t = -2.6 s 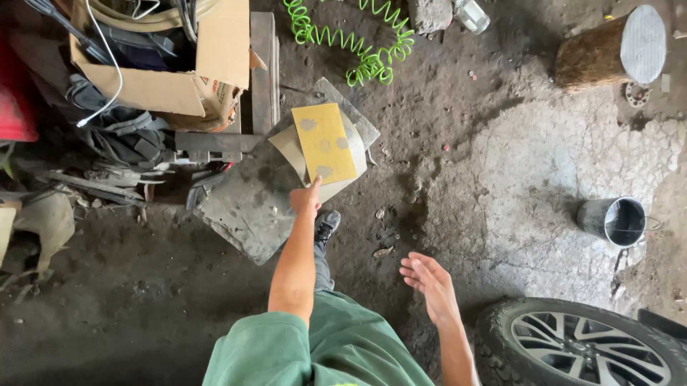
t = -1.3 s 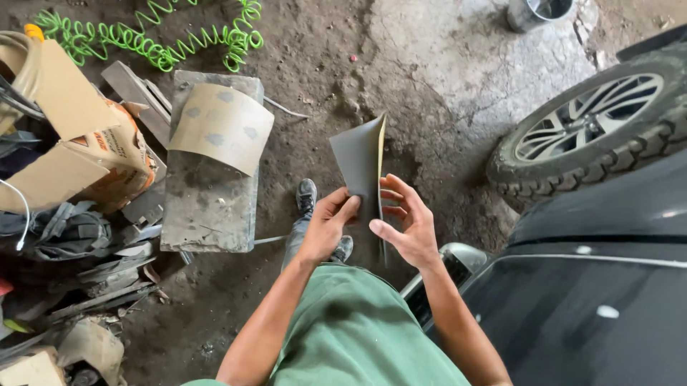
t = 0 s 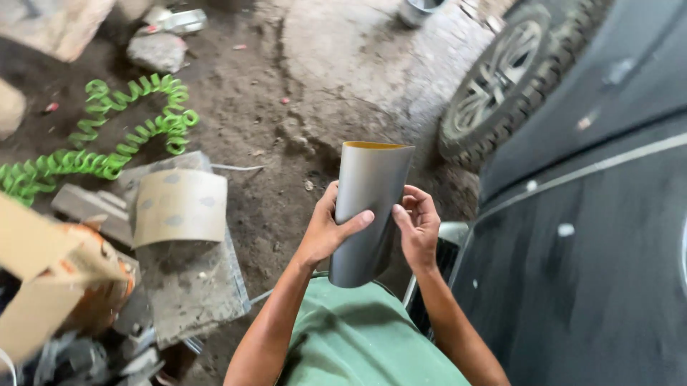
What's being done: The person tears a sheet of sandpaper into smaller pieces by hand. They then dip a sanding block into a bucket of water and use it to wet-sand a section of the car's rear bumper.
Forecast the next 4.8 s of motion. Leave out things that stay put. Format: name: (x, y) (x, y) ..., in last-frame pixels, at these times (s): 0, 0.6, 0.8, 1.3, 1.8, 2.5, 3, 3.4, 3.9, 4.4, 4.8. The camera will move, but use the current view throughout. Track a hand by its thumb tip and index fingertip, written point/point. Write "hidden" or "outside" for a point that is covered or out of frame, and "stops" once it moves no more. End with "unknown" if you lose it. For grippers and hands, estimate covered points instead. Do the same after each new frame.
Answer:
yellow-backed grey sandpaper: (368, 209) (421, 267) (427, 288) (464, 302) (429, 353) (431, 344) (476, 362) (458, 375) (471, 339) (491, 340) (489, 319)
left hand: (360, 207)/(361, 183) (421, 229)/(421, 237) (447, 231)/(447, 232) (479, 232)/(464, 245) (477, 327)/(460, 316) (470, 358)/(489, 340) (477, 351)/(496, 314) (449, 331)/(446, 322) (415, 309)/(416, 302) (419, 316)/(429, 307) (406, 310)/(423, 297)
right hand: (400, 205)/(409, 186) (445, 286)/(452, 276) (443, 311)/(448, 303) (487, 327)/(496, 303) (496, 343)/(496, 330) (502, 329)/(508, 320) (531, 356)/(533, 348) (528, 344)/(533, 335) (560, 338)/(566, 329) (577, 351)/(598, 351) (549, 351)/(549, 343)

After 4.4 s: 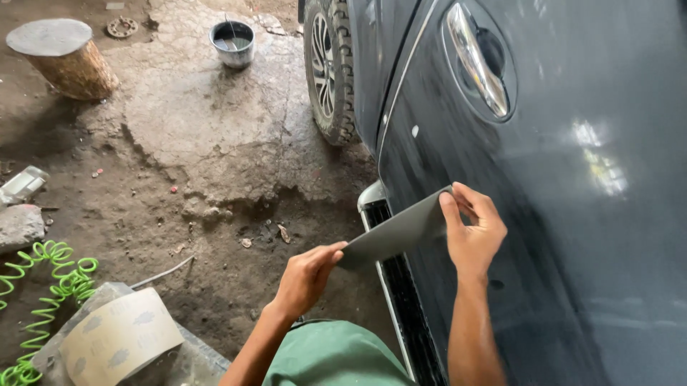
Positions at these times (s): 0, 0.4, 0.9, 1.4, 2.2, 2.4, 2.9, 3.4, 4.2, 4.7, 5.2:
yellow-backed grey sandpaper: (395, 233) (391, 222) (362, 272) (347, 276) (297, 253) (283, 231) (262, 230) (252, 169) (259, 198) (253, 205) (202, 217)
left hand: (340, 256)/(345, 245) (334, 261)/(340, 242) (373, 237)/(371, 227) (359, 217)/(359, 213) (295, 216)/(299, 204) (285, 222)/(286, 205) (263, 195)/(269, 184) (218, 177)/(212, 176) (255, 229)/(222, 213) (216, 227)/(226, 226) (175, 246)/(187, 247)
right hand: (444, 196)/(456, 186) (438, 212)/(439, 207) (385, 235)/(380, 224) (373, 224)/(372, 212) (306, 214)/(304, 204) (303, 219)/(302, 198) (286, 192)/(285, 184) (349, 117)/(347, 118) (332, 151)/(327, 146) (333, 150)/(336, 148) (352, 129)/(353, 127)

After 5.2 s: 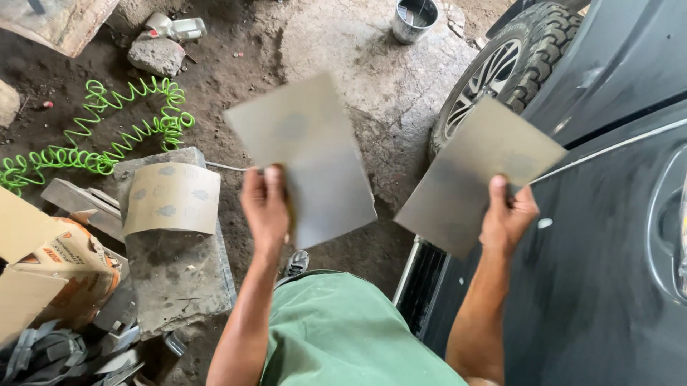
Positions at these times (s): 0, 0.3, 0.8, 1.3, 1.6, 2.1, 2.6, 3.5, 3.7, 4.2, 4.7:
yellow-backed grey sandpaper: (311, 161) (385, 203) (382, 197) (384, 204) (383, 208) (379, 207) (435, 82) (354, 227) (354, 230) (345, 230) (349, 242)
left hand: (277, 171)/(284, 177) (336, 192)/(337, 190) (347, 200)/(350, 191) (363, 209)/(353, 196) (365, 212)/(358, 198) (360, 206)/(354, 194) (318, 179)/(339, 173) (354, 219)/(333, 178) (347, 216)/(334, 188) (346, 216)/(332, 191) (348, 216)/(336, 194)
right hand: (495, 179)/(497, 177) (419, 184)/(417, 181) (404, 188)/(409, 176) (402, 190)/(406, 179) (404, 196)/(405, 184) (399, 202)/(398, 183) (462, 98)/(475, 102) (366, 225)/(371, 185) (365, 227)/(367, 195) (350, 232)/(362, 191) (378, 199)/(371, 198)

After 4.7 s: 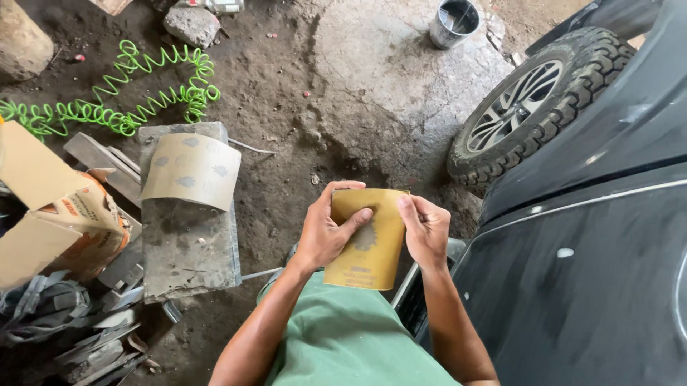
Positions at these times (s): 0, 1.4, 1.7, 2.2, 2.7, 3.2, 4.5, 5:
yellow-backed grey sandpaper: (366, 238) (367, 229) (357, 225) (356, 211) (376, 177) (377, 202) (378, 233) (374, 236)
left hand: (370, 212)/(361, 188) (368, 194)/(372, 197) (349, 178)/(357, 190) (315, 159)/(349, 180) (348, 185)/(328, 164) (353, 200)/(352, 188) (378, 214)/(380, 198) (376, 204)/(374, 199)
right hand: (400, 199)/(393, 197) (391, 221)/(389, 214) (394, 217)/(390, 210) (403, 204)/(398, 187) (400, 198)/(406, 172) (411, 199)/(417, 188) (387, 213)/(385, 202) (383, 207)/(384, 199)

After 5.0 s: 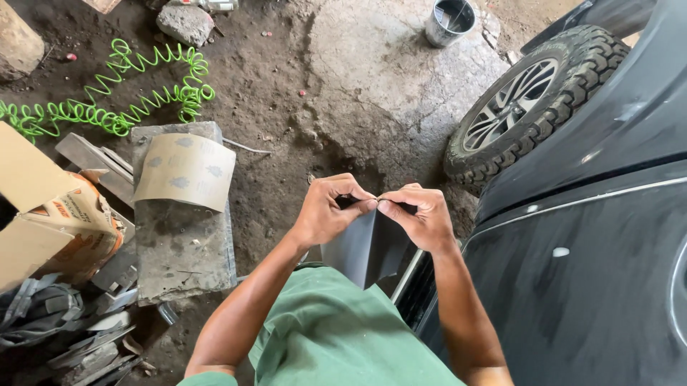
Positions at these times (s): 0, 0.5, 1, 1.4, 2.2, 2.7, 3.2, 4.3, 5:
yellow-backed grey sandpaper: (370, 238) (360, 254) (359, 250) (365, 262) (334, 197) (248, 176) (210, 186) (179, 263) (179, 263)
beige-backed grey sandpaper sheet: (185, 170) (185, 170) (185, 170) (185, 170) (185, 170) (185, 170) (185, 170) (170, 175) (168, 159)
left hand: (372, 206)/(370, 201) (363, 248)/(364, 226) (354, 230)/(349, 212) (327, 234)/(323, 227) (303, 212)/(306, 217) (240, 187)/(246, 188) (198, 206)/(218, 187) (236, 299)/(240, 293) (138, 231)/(109, 232)
right hand: (380, 208)/(380, 200) (380, 245)/(384, 224) (391, 227)/(389, 210) (415, 214)/(417, 200) (368, 176)/(371, 187) (295, 151)/(302, 144) (251, 157)/(255, 154) (182, 160)/(170, 155) (190, 138)/(178, 122)

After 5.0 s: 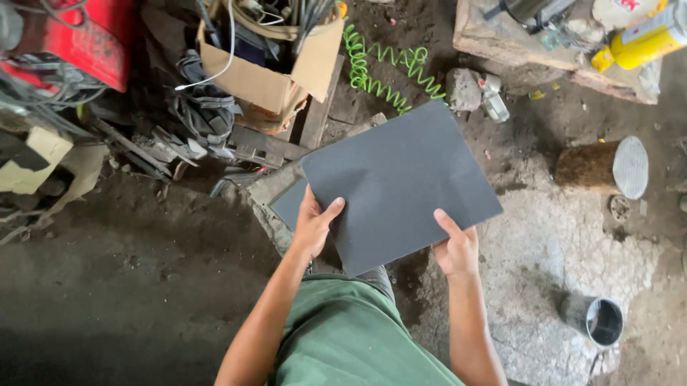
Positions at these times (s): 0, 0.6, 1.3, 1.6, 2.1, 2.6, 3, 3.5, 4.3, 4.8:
beige-backed grey sandpaper sheet: (400, 186) (350, 210) (384, 242) (385, 240) (383, 234) (377, 240) (367, 238) (356, 236) (340, 217) (333, 205)
left hand: (340, 199)/(327, 173) (340, 200)/(330, 180) (355, 200)/(356, 180) (357, 202)/(357, 183) (361, 197)/(355, 179) (359, 188)/(356, 170) (342, 183)/(341, 167) (328, 176)/(328, 163) (302, 159)/(301, 147) (285, 154)/(284, 144)
right hand: (443, 214)/(447, 194) (373, 286)/(364, 237) (395, 225)/(405, 199) (402, 218)/(407, 194) (391, 216)/(405, 194) (420, 174)/(419, 171) (416, 157)/(404, 160) (394, 195)/(395, 209) (377, 206)/(379, 221) (378, 214)/(375, 222)

